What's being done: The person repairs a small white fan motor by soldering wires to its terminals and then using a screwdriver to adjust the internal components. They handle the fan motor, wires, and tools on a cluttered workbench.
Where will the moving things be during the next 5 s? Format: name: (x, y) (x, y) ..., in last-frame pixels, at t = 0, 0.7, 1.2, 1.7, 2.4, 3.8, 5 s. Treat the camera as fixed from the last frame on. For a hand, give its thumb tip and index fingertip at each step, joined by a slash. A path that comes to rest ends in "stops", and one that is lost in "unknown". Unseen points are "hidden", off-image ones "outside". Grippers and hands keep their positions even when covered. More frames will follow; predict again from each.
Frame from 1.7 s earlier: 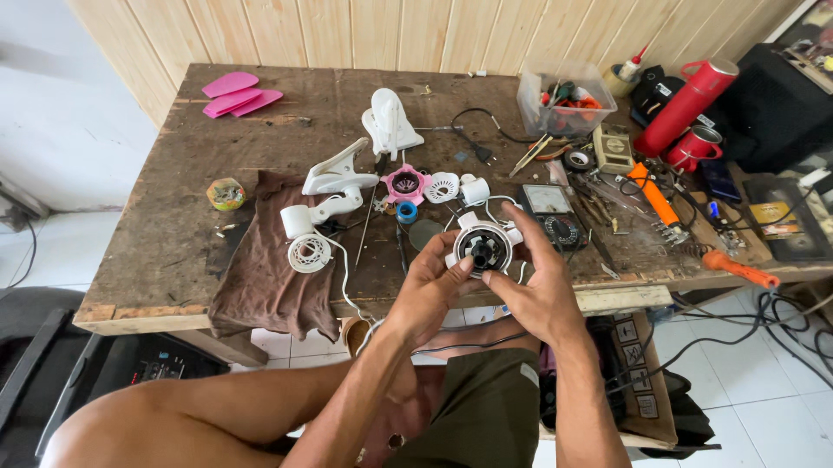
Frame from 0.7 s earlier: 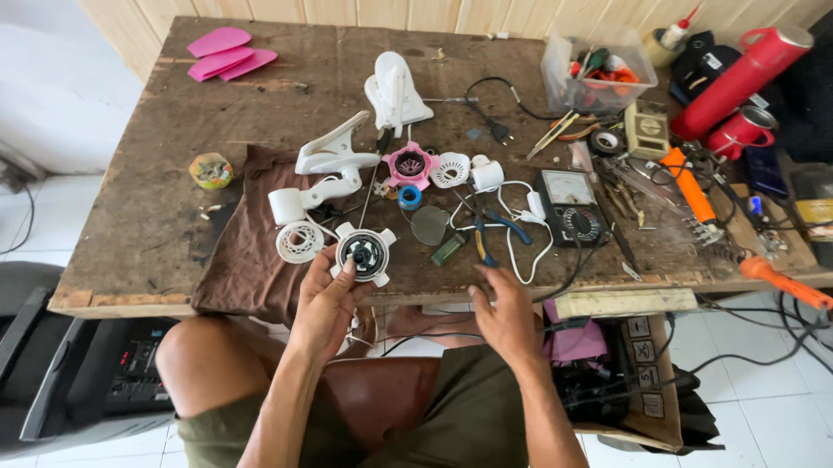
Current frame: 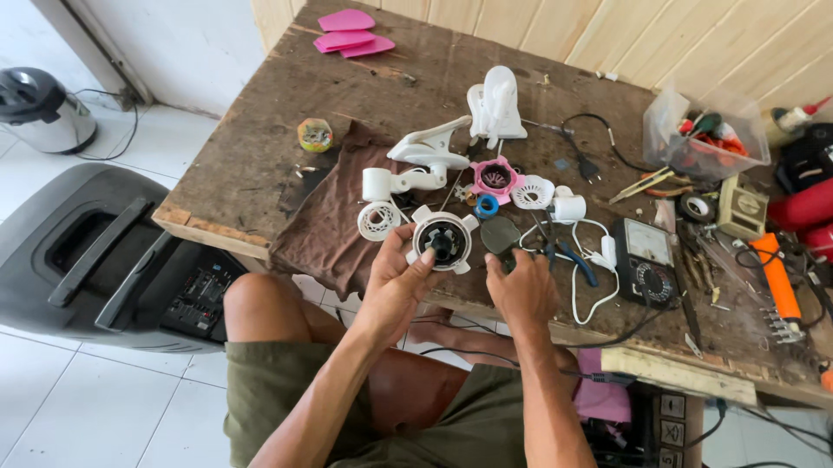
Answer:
white round fan motor: (441, 242) (434, 238) (438, 242) (443, 248) (423, 269) (351, 243) (348, 237)
long green-handled screwdriver: hidden hidden hidden hidden (591, 288) (420, 273) (382, 278)
translucent green lighter: (508, 260) (522, 265) (532, 269) (522, 259) (505, 270) stops
left hand: (431, 251)/(427, 226) (423, 248)/(414, 224) (426, 249)/(420, 225) (422, 248)/(440, 228) (402, 266)/(423, 249) (371, 273)/(336, 226) (361, 257)/(338, 223)
right hand: (492, 259)/(512, 254) (515, 284)/(532, 260) (513, 290)/(535, 271) (518, 281)/(527, 256) (520, 275)/(515, 267) (376, 253)/(373, 245) (348, 245)/(346, 240)

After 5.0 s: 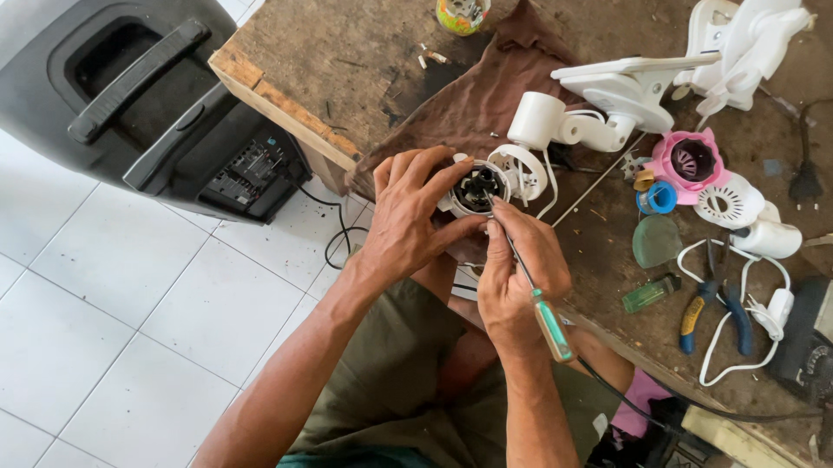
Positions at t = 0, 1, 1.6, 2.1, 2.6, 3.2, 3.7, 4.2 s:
white round fan motor: (478, 189) (486, 189) (483, 194) (480, 203) (534, 205) (721, 283) (728, 293) (688, 275)
long green-handled screwdriver: (534, 289) (513, 299) (567, 291) (570, 296) (635, 323) outside outside (814, 425)
left hand: (487, 224)/(470, 163) (493, 224)/(473, 167) (490, 232)/(474, 165) (487, 241)/(487, 164) (551, 244)/(543, 164) (722, 306)/(736, 242) (740, 318)/(744, 255) (702, 299)/(700, 242)
right hand: (497, 219)/(494, 208) (492, 225)/(492, 214) (522, 234)/(522, 223) (521, 239)/(521, 230) (583, 248)/(584, 237) (786, 350)/(785, 338) (799, 353)/(799, 343) (757, 331)/(757, 319)

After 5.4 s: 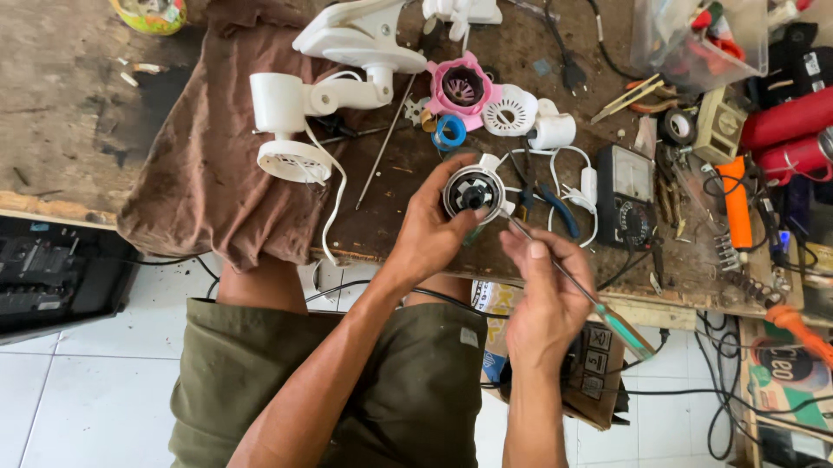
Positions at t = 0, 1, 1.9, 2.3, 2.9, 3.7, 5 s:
long green-handled screwdriver: (583, 290) (539, 287) (530, 274) (527, 282) (502, 291) (510, 297) (541, 300)
left hand: (480, 214)/(472, 159) (449, 178)/(469, 161) (452, 176)/(470, 158) (455, 176)/(472, 163) (452, 176)/(470, 165) (456, 178)/(471, 160) (476, 212)/(465, 158)
right hand: (535, 248)/(532, 237) (492, 228)/(490, 220) (487, 218)/(484, 211) (485, 223)/(482, 215) (467, 239)/(475, 219) (485, 245)/(486, 232) (511, 258)/(514, 243)

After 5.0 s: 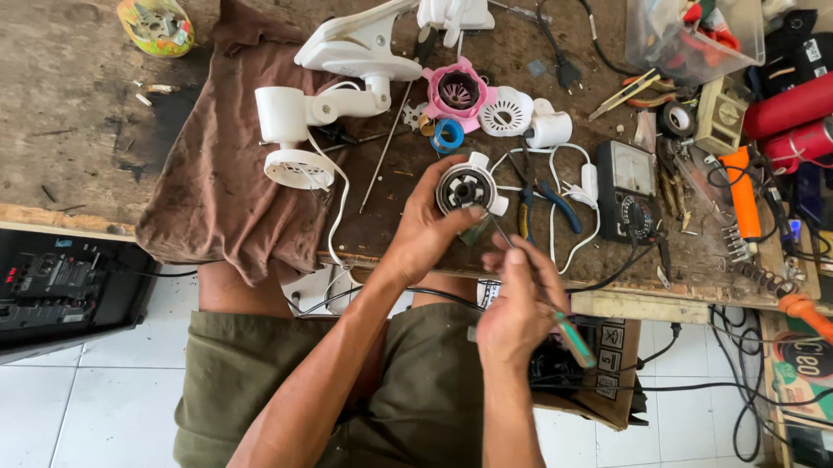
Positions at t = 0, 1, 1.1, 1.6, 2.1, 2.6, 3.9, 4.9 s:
long green-handled screwdriver: (543, 294) (582, 274) (579, 274) (550, 280) (529, 260) (555, 249) (536, 266) (531, 248)
right hand: (512, 254)/(514, 239) (550, 244)/(527, 242) (546, 244)/(524, 241) (504, 244)/(500, 233) (489, 218)/(484, 213) (504, 219)/(496, 215) (493, 230)/(486, 224) (494, 218)/(490, 213)

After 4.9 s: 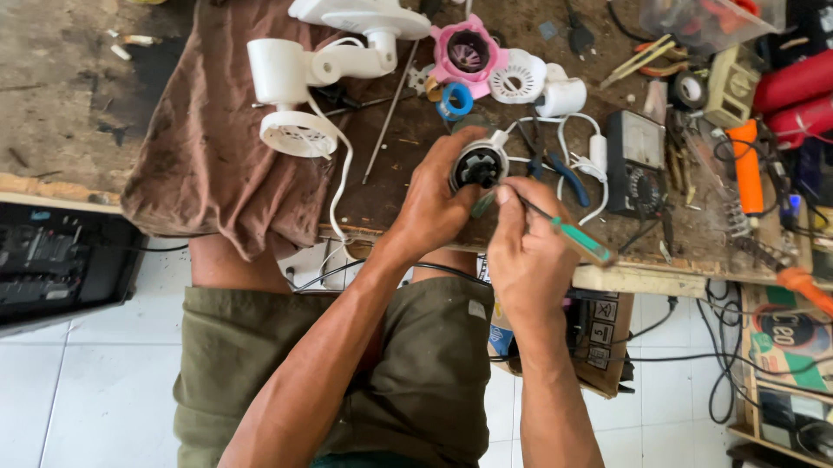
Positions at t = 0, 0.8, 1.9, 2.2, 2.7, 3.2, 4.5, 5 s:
long green-handled screwdriver: (549, 218) (591, 267) (536, 254) (533, 257) (539, 257) (534, 254) (522, 248) (512, 250)
right hand: (511, 187)/(507, 182) (546, 228)/(538, 217) (515, 220)/(508, 211) (516, 220)/(507, 209) (519, 222)/(512, 211) (512, 222)/(505, 213) (506, 217)/(498, 203) (507, 217)/(496, 205)

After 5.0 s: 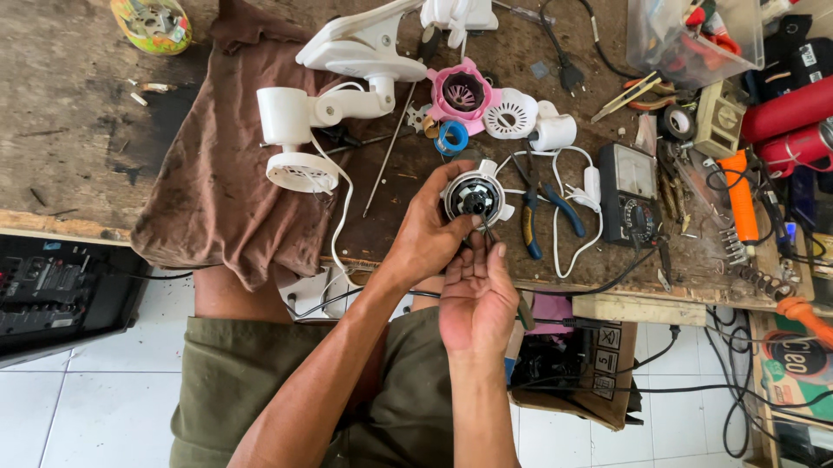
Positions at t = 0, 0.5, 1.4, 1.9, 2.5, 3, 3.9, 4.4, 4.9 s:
white round fan motor: (474, 199) (472, 197) (473, 197) (473, 200) (476, 202) (473, 195) (216, 95) (247, 120) (299, 172)
long green-handled screwdriver: (509, 278) (524, 291) (536, 261) (534, 267) (536, 263) (544, 269) (549, 266) (524, 243) (475, 170)
left hand: (475, 218)/(470, 164) (476, 215)/(468, 162) (477, 219)/(475, 166) (477, 221)/(474, 167) (479, 223)/(475, 169) (479, 218)/(470, 161) (198, 107)/(236, 74) (243, 123)/(238, 101) (306, 198)/(272, 133)
right hand: (503, 247)/(492, 234) (504, 254)/(507, 239) (513, 239)/(505, 230) (509, 244)/(502, 234) (513, 237)/(503, 230) (533, 253)/(521, 243) (532, 245)/(519, 243) (506, 228)/(498, 225) (427, 179)/(430, 192)

